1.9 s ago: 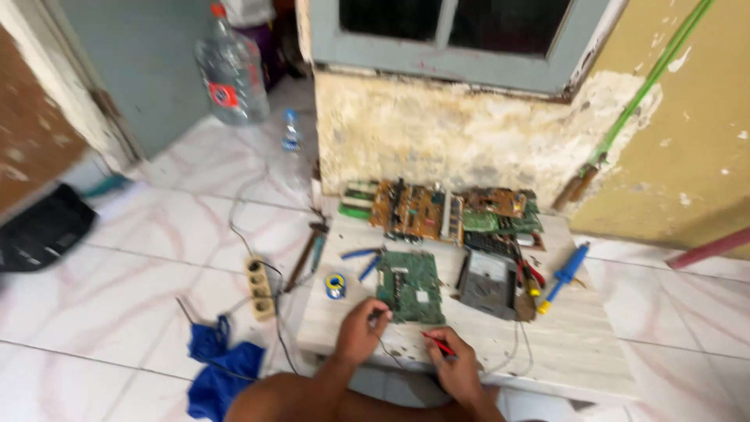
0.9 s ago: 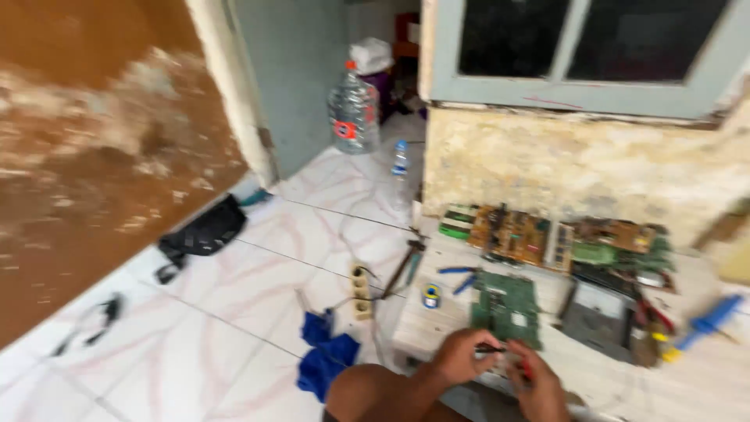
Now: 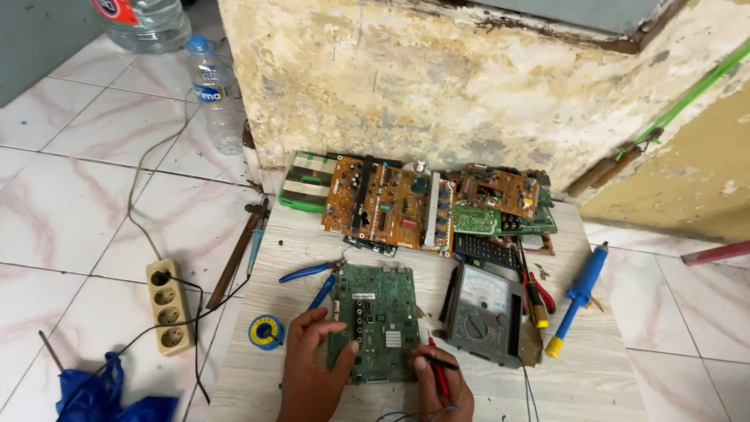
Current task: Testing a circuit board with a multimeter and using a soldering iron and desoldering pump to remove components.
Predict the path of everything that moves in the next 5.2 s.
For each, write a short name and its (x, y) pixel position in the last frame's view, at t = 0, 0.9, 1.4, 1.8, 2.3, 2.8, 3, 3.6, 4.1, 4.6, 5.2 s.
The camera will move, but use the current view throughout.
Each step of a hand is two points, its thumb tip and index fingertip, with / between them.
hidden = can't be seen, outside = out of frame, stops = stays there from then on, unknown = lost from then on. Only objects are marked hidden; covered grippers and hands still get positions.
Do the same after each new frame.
green circuit board: (375, 322) (380, 402) (399, 421) (387, 387) (381, 365) (391, 384) (392, 366) (387, 362) (386, 362) (387, 361) (391, 357)
red multimeter probe: (439, 375) (466, 421) outside outside outside outside (479, 418) (465, 399) outside hidden hidden
black multimeter probe: (441, 361) outside outside outside outside outside outside outside hidden hidden hidden
left hand: (354, 350)/(344, 330) (320, 390)/(323, 350) (334, 390)/(345, 396) (296, 348)/(338, 350) (332, 379)/(338, 336) (319, 345)/(340, 345) (340, 365)/(322, 337) (326, 389)/(323, 337) (322, 411)/(331, 350) (314, 414)/(325, 359) (246, 341)/(252, 318)
right hand: (421, 364)/(420, 355) (462, 410)/(447, 379) outside outside (433, 413)/(429, 417) (458, 393)/(480, 400) (453, 393)/(475, 402) (437, 395)/(453, 402) outside outside outside

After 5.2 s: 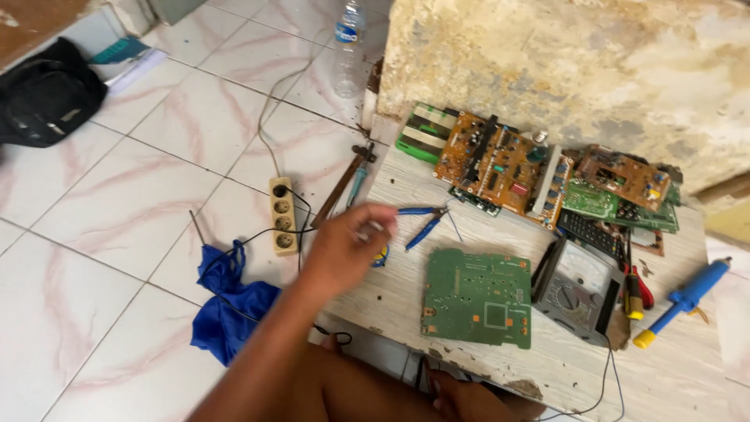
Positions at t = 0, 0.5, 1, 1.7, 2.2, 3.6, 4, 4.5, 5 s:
green circuit board: (477, 298) (477, 298) (477, 298) (477, 298) (485, 271) (484, 264) stops
light blue soldering iron: (360, 176) (370, 160) (284, 161) (662, 414) (635, 390) (556, 354) (544, 364) (539, 360) (501, 363)
blue and yellow solder spool: (380, 253) (380, 253) (380, 253) (380, 253) (380, 253) (483, 373) (451, 353) (397, 278) (406, 278)
left hand: (393, 230)/(397, 216) (365, 178)/(356, 182) (284, 197)/(288, 191) (514, 389)/(511, 376) (464, 313)/(463, 282) (486, 382)/(504, 354) (471, 375)/(472, 352) (414, 289)/(408, 273) (415, 288)/(411, 275)

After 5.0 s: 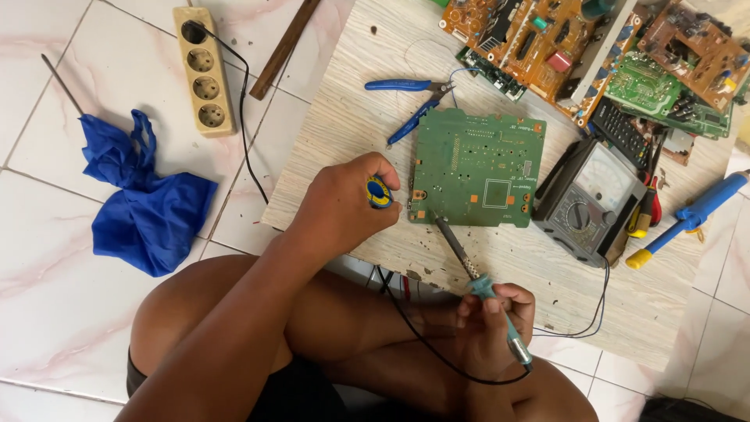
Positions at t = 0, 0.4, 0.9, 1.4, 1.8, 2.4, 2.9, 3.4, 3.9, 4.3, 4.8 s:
light blue soldering iron: (482, 288) (476, 277) (471, 277) stops
right hand: (493, 300)/(501, 291) (487, 295)/(494, 284) (481, 293)/(488, 282) stops

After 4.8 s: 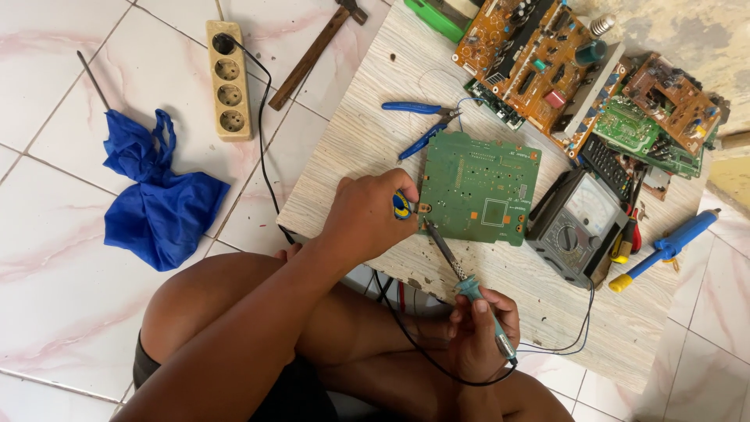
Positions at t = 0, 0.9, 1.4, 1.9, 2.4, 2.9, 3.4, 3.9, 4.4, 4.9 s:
blue and yellow solder spool: (401, 206) (404, 209) (404, 208) (405, 208) (404, 207) (403, 204) (405, 208) (405, 210) (406, 211) (391, 178)
left hand: (412, 220)/(408, 204) (411, 222)/(407, 209) (411, 221)/(408, 210) (411, 220)/(409, 210) (412, 217)/(408, 206) (412, 217)/(409, 201) (412, 219)/(410, 208) (412, 220)/(411, 210) (412, 219)/(411, 211) (407, 194)/(400, 166)

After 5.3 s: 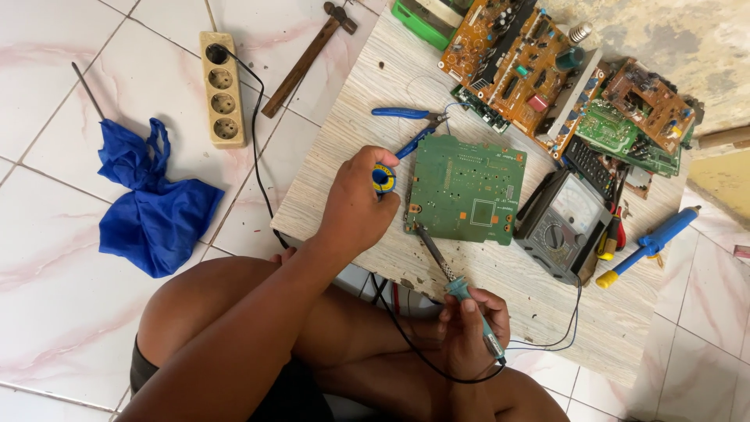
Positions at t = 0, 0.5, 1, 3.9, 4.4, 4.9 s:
light blue soldering iron: (458, 290) (460, 288) (459, 289) (496, 299) (504, 299) (606, 344)
blue and yellow solder spool: (382, 179) (385, 182) (384, 180) (403, 188) stops
blue desoldering pump with yellow cap: (650, 244) (650, 244) (650, 244) hidden outside outside
right hand: (470, 302)/(475, 293) (474, 302)/(477, 292) (473, 302)/(476, 292) (502, 307)/(508, 303) (515, 313)/(518, 303) (603, 385)/(610, 354)

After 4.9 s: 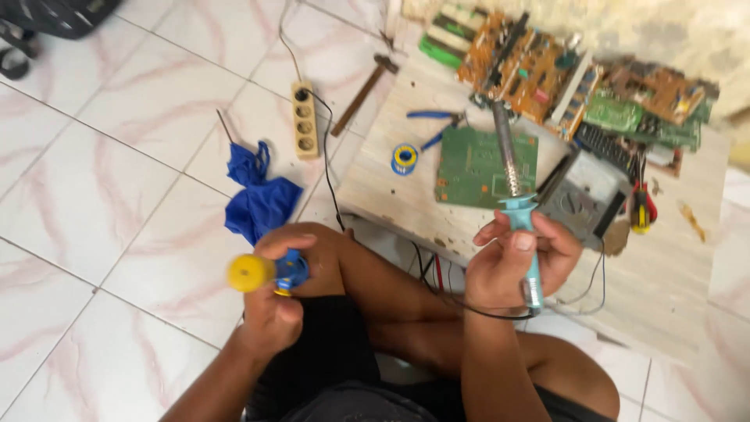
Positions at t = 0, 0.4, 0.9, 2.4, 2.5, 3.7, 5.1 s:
light blue soldering iron: (518, 209) (469, 181) (541, 225) (490, 255) (479, 254) (465, 253) (466, 251)
blue desoldering pump with yellow cap: (285, 270) (284, 282) (315, 226) (416, 99) (408, 99) (421, 124) (435, 135)
left hand: (293, 309)/(306, 239) (301, 320)/(297, 255) (338, 257)/(331, 211) (435, 103)/(431, 82) (423, 102)/(424, 82) (428, 126)/(434, 104) (446, 144)/(448, 113)
right hand: (516, 236)/(529, 222) (496, 190)/(482, 183) (576, 240)/(559, 225) (493, 268)/(504, 258) (481, 269)/(492, 259) (468, 269)/(476, 258) (471, 266)/(478, 257)

